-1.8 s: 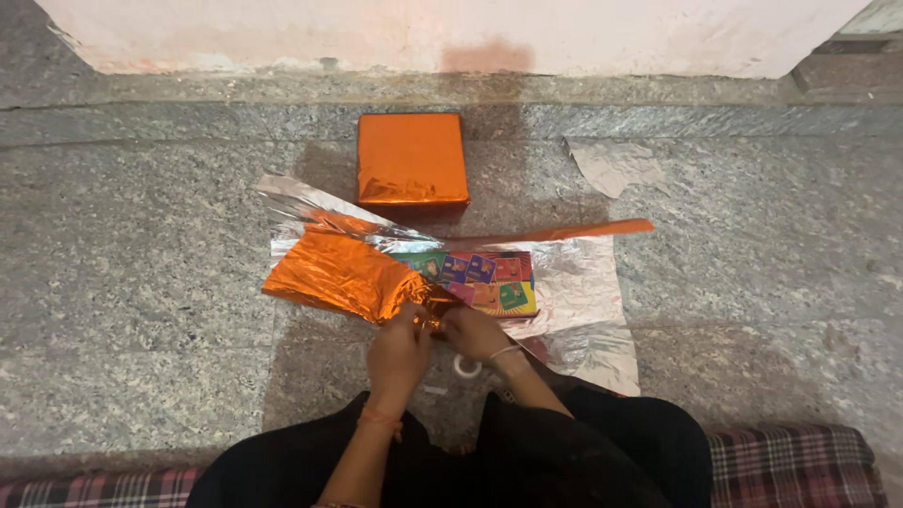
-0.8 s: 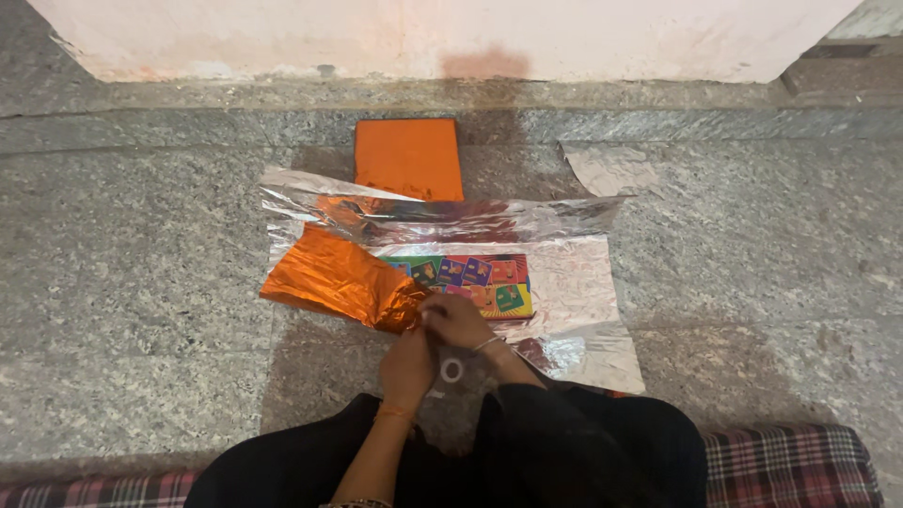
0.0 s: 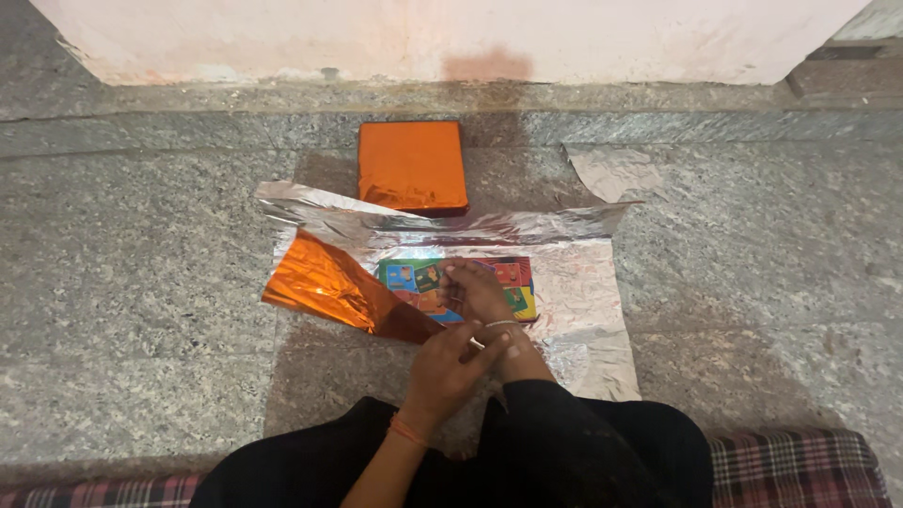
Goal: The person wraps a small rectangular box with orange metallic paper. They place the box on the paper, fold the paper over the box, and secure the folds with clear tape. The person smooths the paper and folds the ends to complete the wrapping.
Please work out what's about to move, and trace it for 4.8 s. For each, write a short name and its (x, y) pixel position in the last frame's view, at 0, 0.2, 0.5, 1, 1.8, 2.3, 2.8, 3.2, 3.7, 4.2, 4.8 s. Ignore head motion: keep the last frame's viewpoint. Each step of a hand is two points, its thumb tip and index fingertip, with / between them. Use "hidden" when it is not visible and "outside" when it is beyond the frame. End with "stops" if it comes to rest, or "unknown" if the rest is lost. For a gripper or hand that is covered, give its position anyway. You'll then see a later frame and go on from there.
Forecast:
roll of clear tape: (476, 343) (456, 360) (433, 381) stops
left hand: (488, 357)/(509, 338) (477, 348)/(487, 335) (434, 325)/(444, 316) (446, 370)/(447, 330) (538, 496)/(544, 450) (451, 393)/(449, 343) (409, 335)/(417, 321) (404, 316)/(406, 302) (393, 315)/(398, 303) (401, 293)/(407, 284) (408, 290)/(410, 285)
right hand: (451, 268)/(443, 268) (464, 264)/(454, 262) (497, 292)/(493, 289) (479, 355)/(474, 322) (533, 294)/(533, 275) (477, 402)/(467, 346) (505, 322)/(508, 316) (510, 318)/(508, 308) (505, 309)/(508, 303) (504, 302)/(505, 292) (504, 316)/(515, 303)

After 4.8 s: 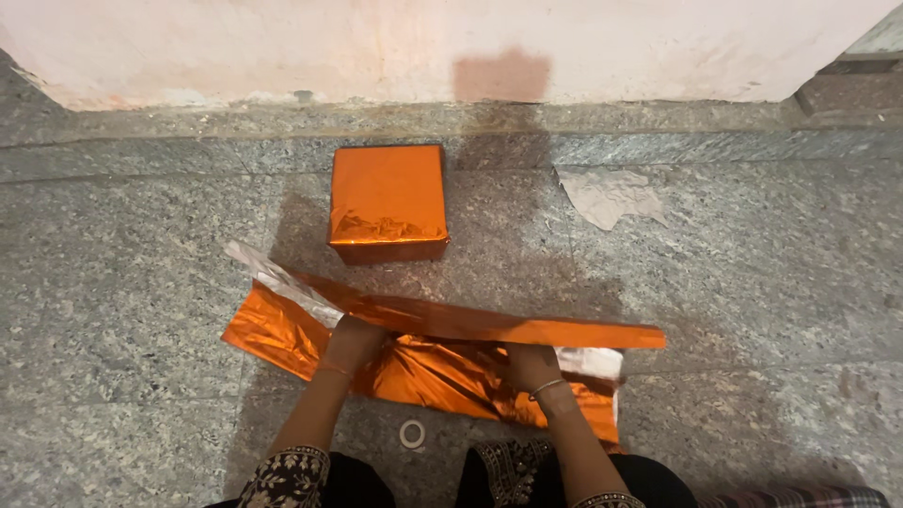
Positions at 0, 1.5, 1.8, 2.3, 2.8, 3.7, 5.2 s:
left hand: (387, 336)/(390, 330) (387, 365)/(391, 328) (387, 358)/(390, 329) (389, 359)/(392, 327) (391, 358)/(386, 335) (415, 343)/(414, 332) (417, 388)/(420, 378)
right hand: (490, 364)/(503, 348) (472, 370)/(478, 336) (436, 416)/(438, 367) (439, 411)/(439, 362) (443, 412)/(443, 358) (442, 405)/(445, 363) (449, 422)/(467, 402)

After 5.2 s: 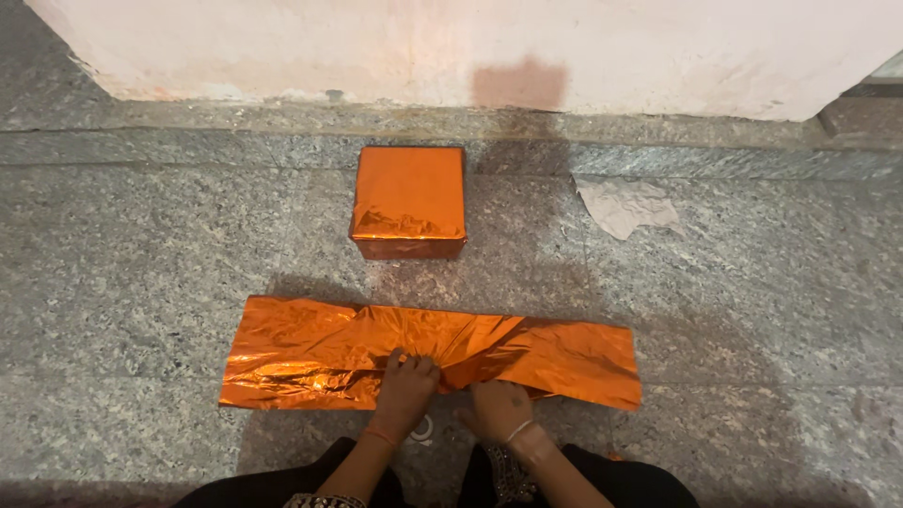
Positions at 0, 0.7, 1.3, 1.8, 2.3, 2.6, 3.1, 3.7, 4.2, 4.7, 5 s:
left hand: (428, 381)/(432, 372) (436, 377)/(440, 367) (436, 375)/(438, 362) (435, 379)/(440, 362) (430, 377)/(434, 362) (441, 386)/(434, 370) (433, 382)/(433, 369) (427, 373)/(432, 348) (428, 373)/(434, 346) (419, 356)/(427, 344) (414, 346)/(426, 328)
right hand: (458, 416)/(477, 398) (459, 394)/(468, 374) (475, 379)/(485, 364) (465, 413)/(490, 398) (477, 359)/(491, 313) (483, 367)/(515, 324) (464, 406)/(469, 339) (463, 375)/(461, 351) (464, 374)/(463, 352) (480, 358)/(470, 342) (472, 355)/(466, 330)

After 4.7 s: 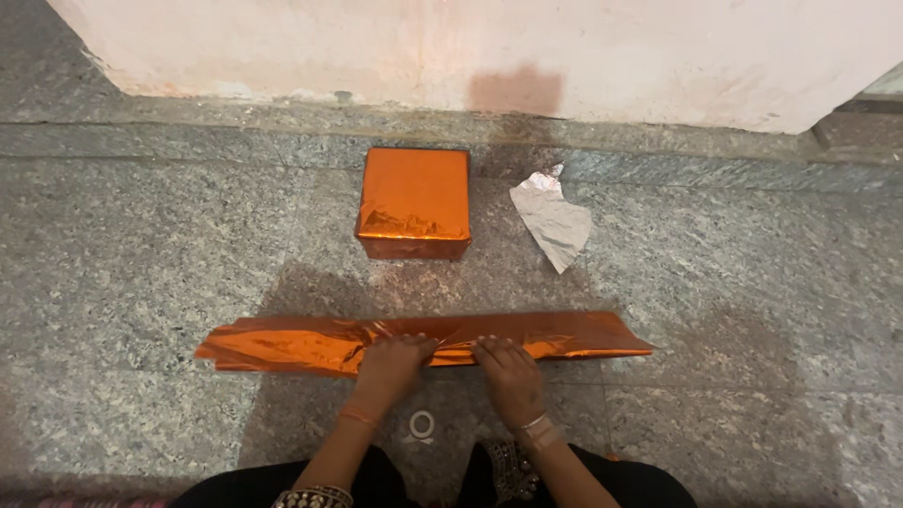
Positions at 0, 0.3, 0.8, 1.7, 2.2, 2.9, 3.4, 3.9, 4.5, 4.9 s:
left hand: (424, 357)/(432, 345) (420, 346)/(432, 329) (422, 339)/(430, 324) (432, 346)/(440, 331) (431, 348)/(439, 327) (430, 347)/(437, 328) (412, 341)/(428, 316) (408, 351)/(414, 333) (395, 383)/(395, 368) (389, 388)/(389, 378)
right hand: (485, 360)/(476, 344) (477, 356)/(472, 332) (481, 345)/(478, 325) (500, 342)/(488, 326) (495, 336)/(493, 332) (494, 335)/(496, 334) (493, 341)/(497, 320) (483, 350)/(481, 341) (479, 380)/(481, 376) (497, 362)/(499, 351)

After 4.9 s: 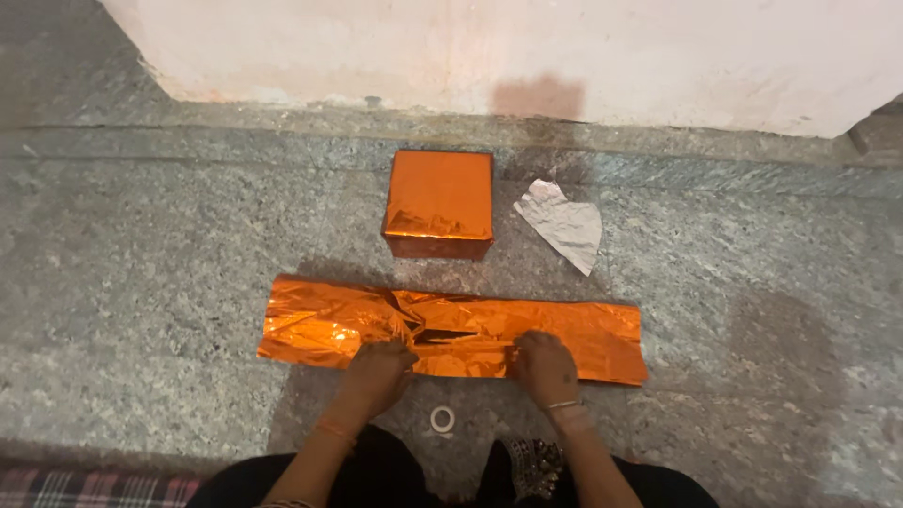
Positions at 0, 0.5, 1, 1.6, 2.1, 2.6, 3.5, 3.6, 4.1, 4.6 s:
left hand: (407, 376)/(407, 367) (417, 351)/(421, 318) (413, 347)/(412, 336) (411, 355)/(414, 339) (406, 342)/(409, 341) (408, 326)/(405, 320) (283, 339)/(283, 342) (280, 332)/(278, 335) (254, 296)/(260, 285) (269, 300)/(263, 293)
right hand: (514, 355)/(515, 345) (525, 347)/(520, 318) (522, 347)/(521, 323) (521, 347)/(521, 333) (529, 336)/(527, 333) (530, 326)/(528, 322) stops

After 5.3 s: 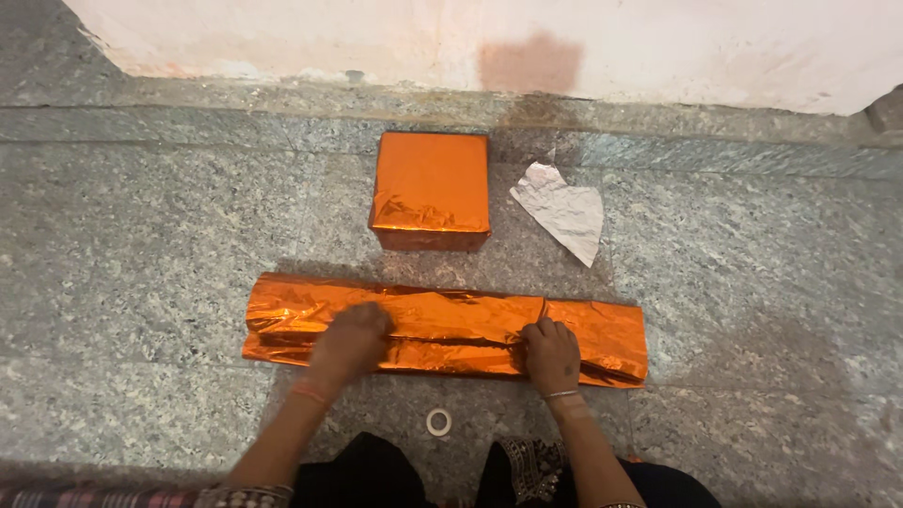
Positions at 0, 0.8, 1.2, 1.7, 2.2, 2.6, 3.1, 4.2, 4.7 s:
left hand: (378, 342)/(382, 332) (412, 361)/(431, 341) (414, 360)/(430, 343) (412, 359)/(429, 341) (414, 360)/(430, 341) (410, 359)/(429, 339) (410, 359)/(429, 340) (414, 361)/(430, 341) (418, 363)/(429, 346)
right hand: (528, 339)/(525, 335) (558, 354)/(556, 321) (644, 348)/(654, 335) (633, 348)/(637, 341) (653, 326)/(658, 328) (661, 330)/(653, 326) (655, 343)/(642, 325) (502, 360)/(502, 314) (479, 376)/(483, 334)

